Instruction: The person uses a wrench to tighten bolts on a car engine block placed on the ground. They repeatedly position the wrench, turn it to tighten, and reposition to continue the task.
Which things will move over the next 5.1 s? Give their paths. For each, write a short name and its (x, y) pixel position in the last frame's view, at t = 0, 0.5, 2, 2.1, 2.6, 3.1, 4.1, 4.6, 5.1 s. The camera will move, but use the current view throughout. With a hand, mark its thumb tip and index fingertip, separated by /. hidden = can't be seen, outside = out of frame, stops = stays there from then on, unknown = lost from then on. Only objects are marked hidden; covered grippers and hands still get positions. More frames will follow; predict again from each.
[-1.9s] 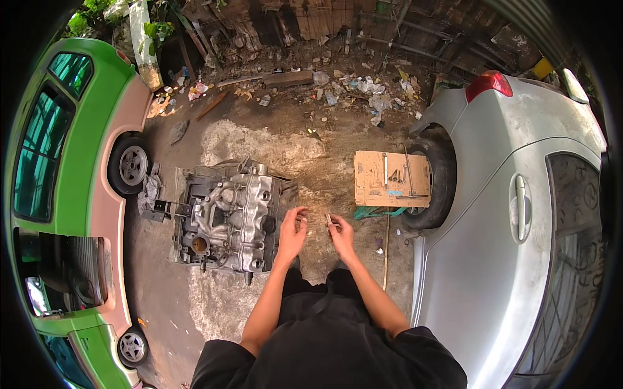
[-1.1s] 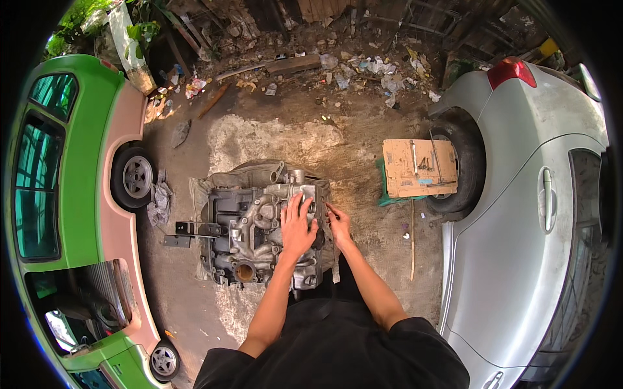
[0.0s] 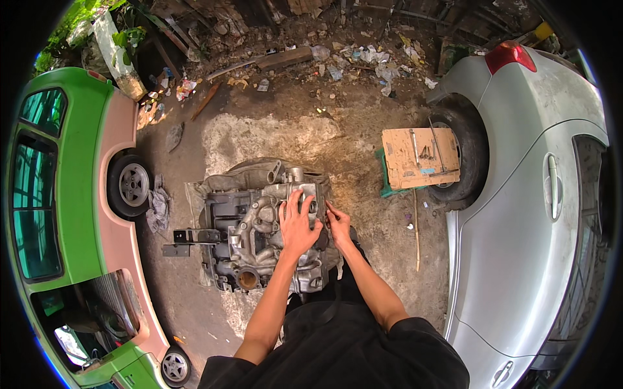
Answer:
small steel combination wrench: (332, 211) (329, 209) (327, 206) (327, 205) (328, 208) (328, 207) (312, 172) (342, 194) (334, 206)
right hand: (327, 210)/(326, 201) (327, 210)/(325, 200) (327, 207)/(327, 194) (327, 207)/(327, 196) (324, 215)/(326, 198) (327, 222)/(327, 200) (323, 169)/(310, 165) (343, 204)/(345, 211) (338, 211)/(333, 223)

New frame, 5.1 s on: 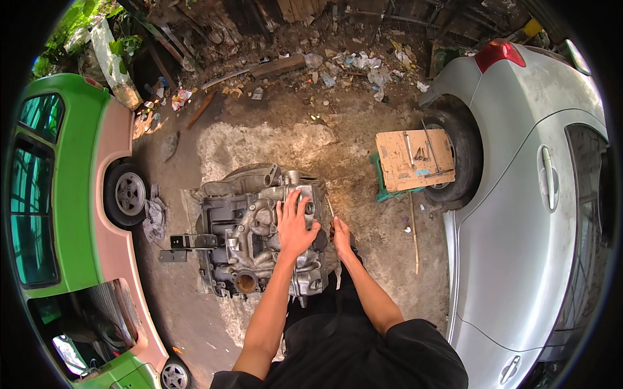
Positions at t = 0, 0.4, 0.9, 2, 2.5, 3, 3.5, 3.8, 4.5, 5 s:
small steel combination wrench: (331, 209) (327, 215) (326, 217) (326, 216) (319, 170) (339, 200) (326, 215) (326, 215) (328, 208) (334, 172)
right hand: (335, 214)/(330, 227) (331, 216)/(327, 229) (329, 216)/(326, 230) (324, 217)/(326, 230) (328, 172)/(320, 170) (347, 206)/(342, 212) (328, 220)/(324, 226) (327, 220)/(324, 226) (326, 211)/(331, 218) (345, 178)/(334, 173)

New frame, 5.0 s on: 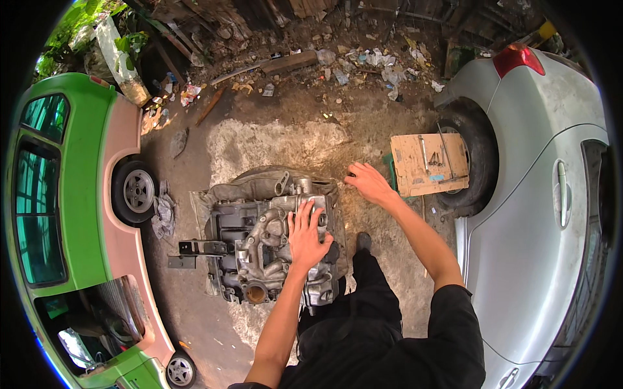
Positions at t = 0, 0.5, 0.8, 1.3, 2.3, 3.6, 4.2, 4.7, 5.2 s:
small steel combination wrench: (348, 178) (346, 204) (340, 225) (339, 224) (337, 227) (363, 209) (348, 211) (342, 213) (341, 212)
left hand: (326, 234)/(321, 209) (326, 234)/(321, 209) (324, 233)/(321, 209) (331, 232)/(327, 225) (328, 235)/(328, 227) unknown
right hand: (359, 184)/(347, 179) (356, 210)/(351, 216) (342, 230)/(338, 235) (341, 225)/(337, 233) (334, 224)/(333, 232) (368, 203)/(368, 202) (344, 210)/(343, 203) (336, 213)/(335, 205) (335, 213)/(334, 207)

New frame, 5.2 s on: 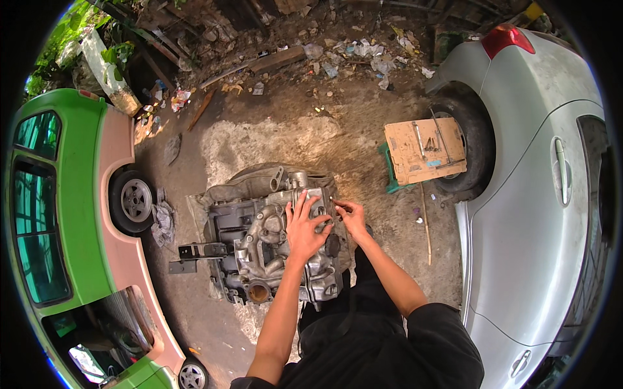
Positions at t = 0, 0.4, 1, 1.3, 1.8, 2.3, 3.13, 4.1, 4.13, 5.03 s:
small steel combination wrench: (340, 204) (336, 200) (346, 169) (345, 208) (351, 220) (370, 190) (344, 213) (339, 204) (339, 204) (334, 180)
right hand: (333, 206)/(332, 200) (336, 206)/(331, 204) (355, 169)/(350, 166) (343, 199)/(339, 203) (346, 206)/(345, 209) (380, 194)/(379, 196) (339, 211)/(338, 206) (338, 208)/(335, 200) (338, 208)/(336, 201) (344, 178)/(335, 175)

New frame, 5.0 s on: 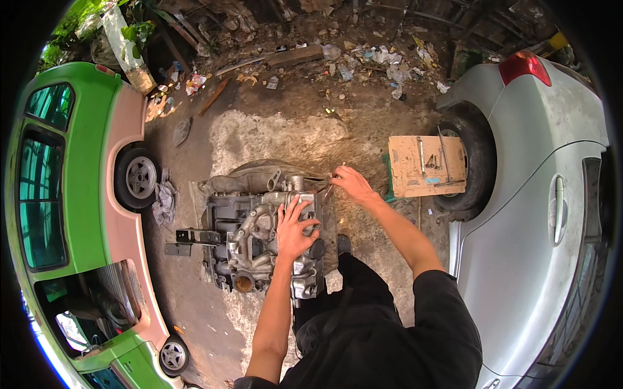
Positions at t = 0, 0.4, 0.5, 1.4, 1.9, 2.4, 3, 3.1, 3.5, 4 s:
small steel combination wrench: (331, 185) (333, 210) (333, 215) (331, 212) (331, 210) (330, 205) (339, 172) (346, 178) (333, 216) (332, 214)
right hand: (341, 184)/(332, 181) (330, 210)/(330, 205) (326, 214)/(326, 208) (326, 212)/(326, 207) (328, 211)/(325, 207) (329, 207)/(325, 204) (342, 173)/(341, 169) (344, 180)/(345, 177) (328, 213)/(325, 212) (327, 211)/(325, 208)

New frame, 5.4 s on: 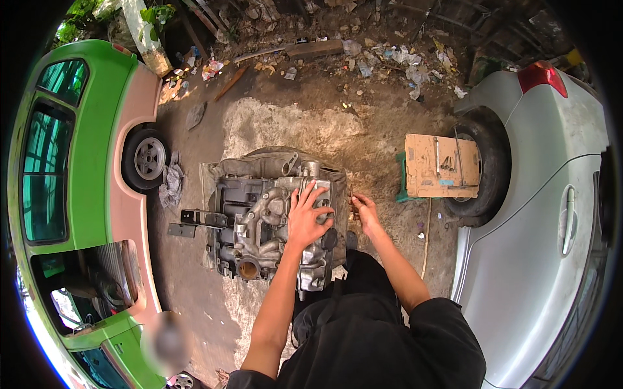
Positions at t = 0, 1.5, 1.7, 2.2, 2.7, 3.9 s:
small steel combination wrench: (356, 199) (345, 183) (340, 170) (361, 195) (345, 206) (348, 201)
right hand: (352, 197)/(351, 194) (353, 189)/(346, 185) (350, 182)/(339, 179) (358, 196)/(356, 191) (343, 203)/(341, 203) (344, 200)/(342, 201)

